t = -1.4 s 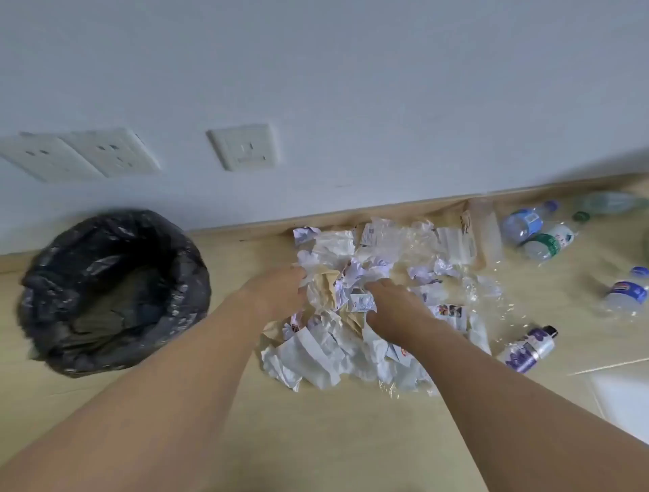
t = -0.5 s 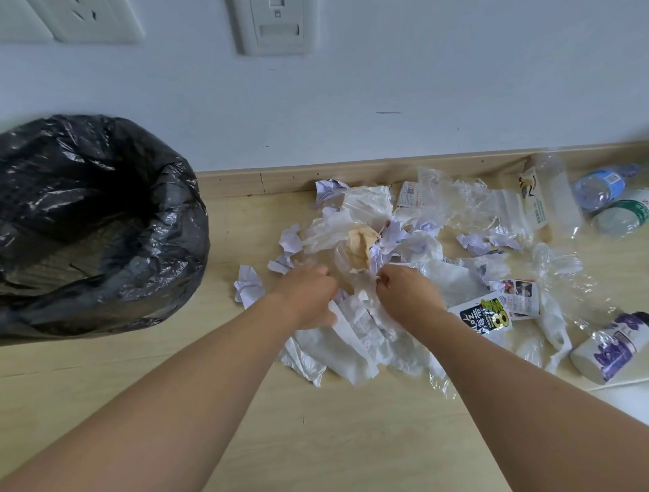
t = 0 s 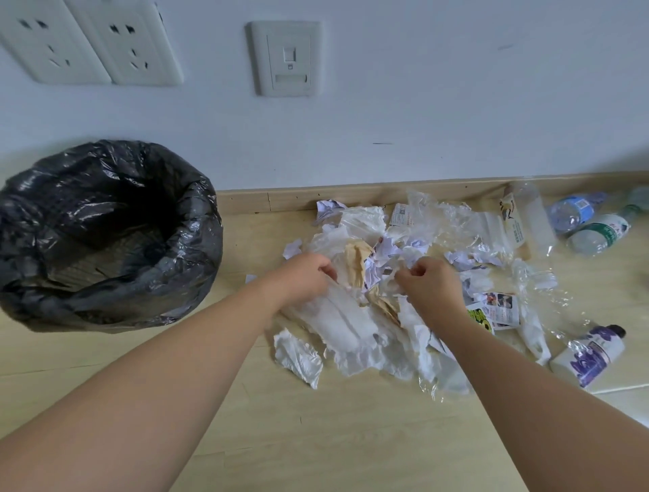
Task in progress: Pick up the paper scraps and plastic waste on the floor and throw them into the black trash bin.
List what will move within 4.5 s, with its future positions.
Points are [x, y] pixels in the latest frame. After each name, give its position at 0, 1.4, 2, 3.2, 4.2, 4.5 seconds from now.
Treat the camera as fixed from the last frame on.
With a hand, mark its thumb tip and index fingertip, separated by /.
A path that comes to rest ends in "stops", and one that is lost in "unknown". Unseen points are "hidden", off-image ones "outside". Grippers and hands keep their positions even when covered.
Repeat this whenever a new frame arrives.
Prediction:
large white tissue sheet: [337, 317] [134, 258] stops
crumpled white paper: [298, 357] [298, 357] [312, 370] [82, 205] [133, 238] [133, 238]
white tissue piece: [360, 355] [360, 355] [350, 334] [135, 162] hidden hidden
left hand: [316, 278]/[336, 279] [72, 157]/[79, 160] [315, 359]/[318, 342] [31, 205]/[11, 203] [348, 299]/[354, 297] [369, 314]/[380, 310]
right hand: [404, 274]/[418, 284] [183, 170]/[176, 146] [357, 347]/[371, 329] [146, 139]/[160, 166] [416, 308]/[414, 292] [441, 339]/[437, 320]

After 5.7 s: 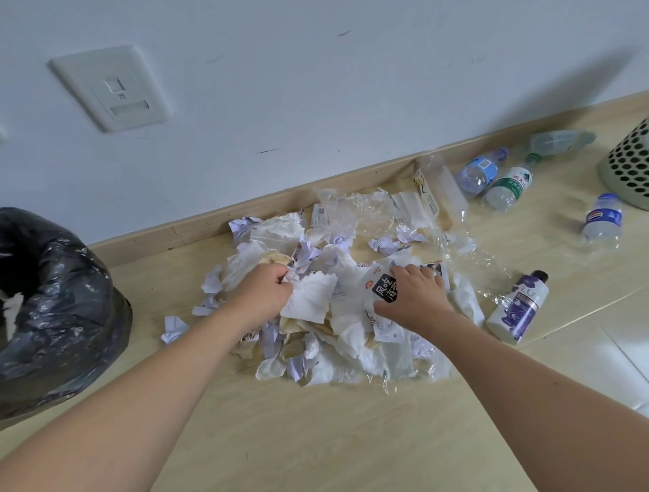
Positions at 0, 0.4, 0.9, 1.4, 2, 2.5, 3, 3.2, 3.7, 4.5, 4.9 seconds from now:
torn white paper towel: [309, 296] [212, 232] outside [18, 331] stops
black and green printed snack packet: [390, 287] [288, 210] outside [44, 322] stops
lavender paper scrap: [213, 280] hidden hidden hidden hidden [195, 278] [187, 270] [172, 244] outside hidden hidden
white tissue scrap: [241, 264] [241, 264] [241, 264] [241, 264] [241, 264] [236, 271] [233, 241] [231, 219] [11, 245] outside outside
folded lavender paper scrap: [174, 329] [174, 329] [174, 329] [174, 329] [174, 329] [174, 329] [174, 329] [174, 329] [174, 329] [190, 343] [197, 349]
crumpled lavender paper scrap: [206, 307] [206, 307] [206, 307] [206, 307] [206, 307] [206, 307] [206, 307] [206, 307] [206, 307] [206, 307] [191, 309]
left hand: [285, 283]/[282, 292] [144, 218]/[147, 232] outside outside [210, 279]/[213, 275] [186, 292]/[192, 288] [166, 266]/[158, 273] [138, 236]/[146, 249] outside [171, 332]/[178, 317] [163, 352]/[175, 345]
right hand: [375, 300]/[391, 269] [263, 226]/[285, 200] outside outside [303, 263]/[302, 246] [239, 264]/[241, 253] [241, 222]/[243, 231] [225, 193]/[226, 202] outside [215, 271]/[207, 266] [194, 298]/[191, 296]

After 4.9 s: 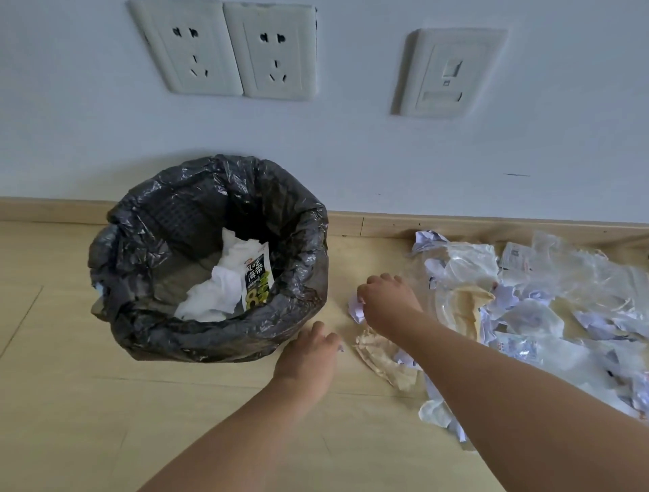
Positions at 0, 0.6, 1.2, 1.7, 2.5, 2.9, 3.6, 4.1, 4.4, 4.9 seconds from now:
folded lavender paper scrap: [338, 346] [371, 246] [227, 273] [227, 273] [227, 273] [227, 273] hidden hidden hidden hidden
crumpled lavender paper scrap: [357, 308] [457, 211] hidden hidden hidden hidden hidden hidden hidden hidden
brown paper napkin: [385, 360] [385, 360] [385, 360] [385, 360] [383, 348] [374, 314] [209, 212] [204, 251] [201, 271] [201, 271]
red printed paper scrap: [412, 353] [412, 353] [412, 353] [412, 353] [436, 341] [460, 310] [245, 214] [242, 241] [241, 255] [241, 255]
left hand: [329, 344]/[335, 340] [360, 255]/[376, 265] [137, 231]/[135, 246] [386, 336]/[387, 327] [367, 349]/[366, 346] [355, 319]/[358, 331] [152, 237]/[161, 235] [232, 201]/[241, 195] [396, 309]/[402, 310] [362, 323]/[361, 325]
right hand: [370, 301]/[361, 296] [472, 204]/[462, 210] [254, 210]/[252, 190] [468, 335]/[456, 318] [444, 336]/[440, 346] [470, 322]/[467, 329] [227, 225]/[233, 224] [341, 224]/[334, 211] [441, 370]/[434, 368] [403, 348]/[413, 334]

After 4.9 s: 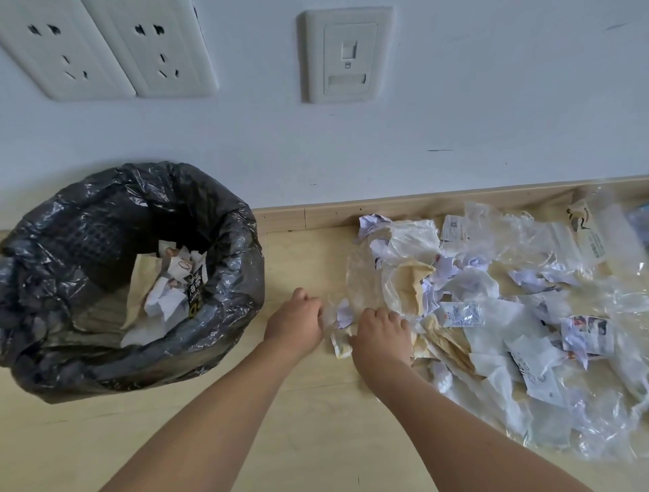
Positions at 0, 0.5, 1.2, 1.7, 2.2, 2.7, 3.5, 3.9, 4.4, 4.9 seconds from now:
small white paper scrap: [327, 314] [313, 322] [114, 257] hidden hidden hidden hidden hidden hidden hidden
beige square wrapper: [343, 343] [360, 346] [158, 230] hidden hidden hidden hidden hidden hidden hidden
tiny lavender paper scrap: [344, 314] [344, 314] [344, 314] [344, 314] [346, 334] [332, 339] [250, 235] [95, 275] hidden hidden
lavender paper strip: [386, 361] [386, 361] [386, 361] [386, 361] [386, 349] [376, 352] [353, 245] [136, 274] hidden hidden
curled white paper scrap: [389, 395] [389, 395] [389, 395] [389, 395] [389, 395] [389, 395] [389, 395] [389, 395] [389, 395] [397, 375]
left hand: [315, 315]/[315, 317] [302, 326]/[301, 326] [71, 257]/[92, 253] [313, 285]/[322, 285] [331, 340]/[342, 334] [315, 347]/[333, 347] [252, 249]/[228, 262] [35, 271]/[45, 253] [369, 326]/[370, 329] [382, 381]/[378, 376]
right hand: [358, 332]/[366, 317] [374, 334]/[369, 329] [174, 211]/[180, 198] [401, 328]/[393, 314] [396, 354]/[402, 343] [383, 351]/[385, 342] [371, 250]/[365, 259] [140, 257]/[142, 227] [468, 346]/[458, 327] [437, 394]/[440, 376]

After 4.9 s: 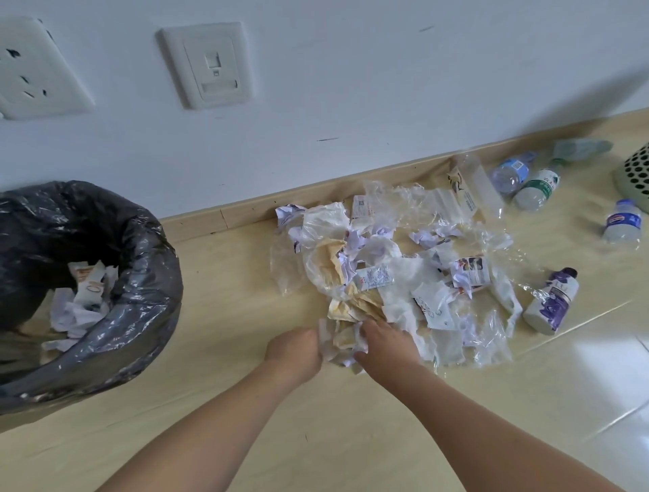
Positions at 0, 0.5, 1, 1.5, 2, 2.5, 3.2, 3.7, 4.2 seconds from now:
curled white paper scrap: [327, 340] [267, 314] [139, 266] outside hidden hidden hidden hidden hidden
pale lavender paper scrap: [357, 345] [353, 345] [286, 318] [44, 245] hidden hidden hidden hidden hidden
tiny white paper wad: hidden hidden hidden [299, 318] [299, 318] [312, 314] [92, 218] hidden hidden
yellowish crumpled scrap: hidden [327, 342] [327, 342] [327, 342] [327, 342] [322, 346] [212, 196] hidden hidden
left hand: [314, 348]/[312, 345] [263, 314]/[263, 329] [141, 264]/[139, 293] outside [238, 277]/[247, 284] [308, 314]/[312, 304] [112, 212]/[103, 223] outside [323, 319]/[321, 323]
right hand: [360, 346]/[363, 331] [363, 327]/[358, 332] [273, 322]/[306, 310] [81, 215]/[72, 225] [316, 291]/[312, 285] [320, 346]/[332, 328] [208, 193]/[220, 208] [167, 261]/[167, 245] [366, 342]/[366, 323]

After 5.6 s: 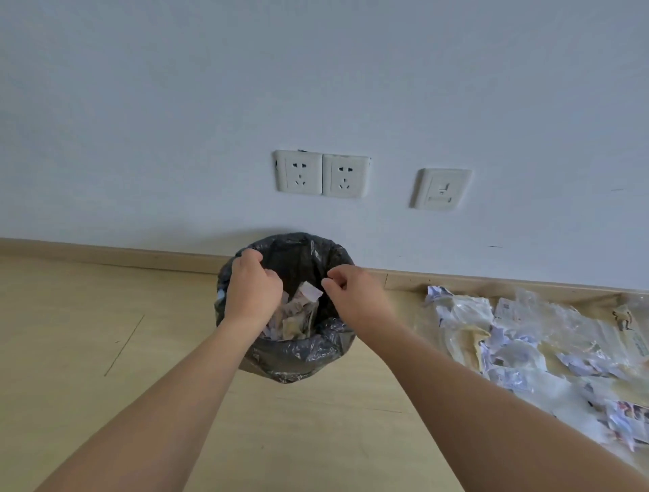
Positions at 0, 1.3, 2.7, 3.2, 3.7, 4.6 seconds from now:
folded brown paper: hidden [483, 407] hidden [273, 316] [273, 316] hidden
long white tissue: hidden [528, 425] hidden [270, 337] [270, 337] hidden
clear plastic bag: [428, 325] [428, 325] [428, 325] [428, 325] [425, 336] [391, 277]
tan crumpled paper: [474, 345] [474, 345] [474, 345] [474, 345] [469, 350] [492, 257]
left hand: [265, 268]/[259, 250] [454, 390]/[455, 390] [307, 259]/[317, 252] [431, 335]/[418, 323] [413, 336]/[412, 345] [387, 210]/[381, 220]
right hand: [327, 276]/[326, 277] [549, 408]/[543, 415] [387, 269]/[379, 265] [492, 356]/[490, 337] [482, 348]/[476, 347] [521, 250]/[505, 247]

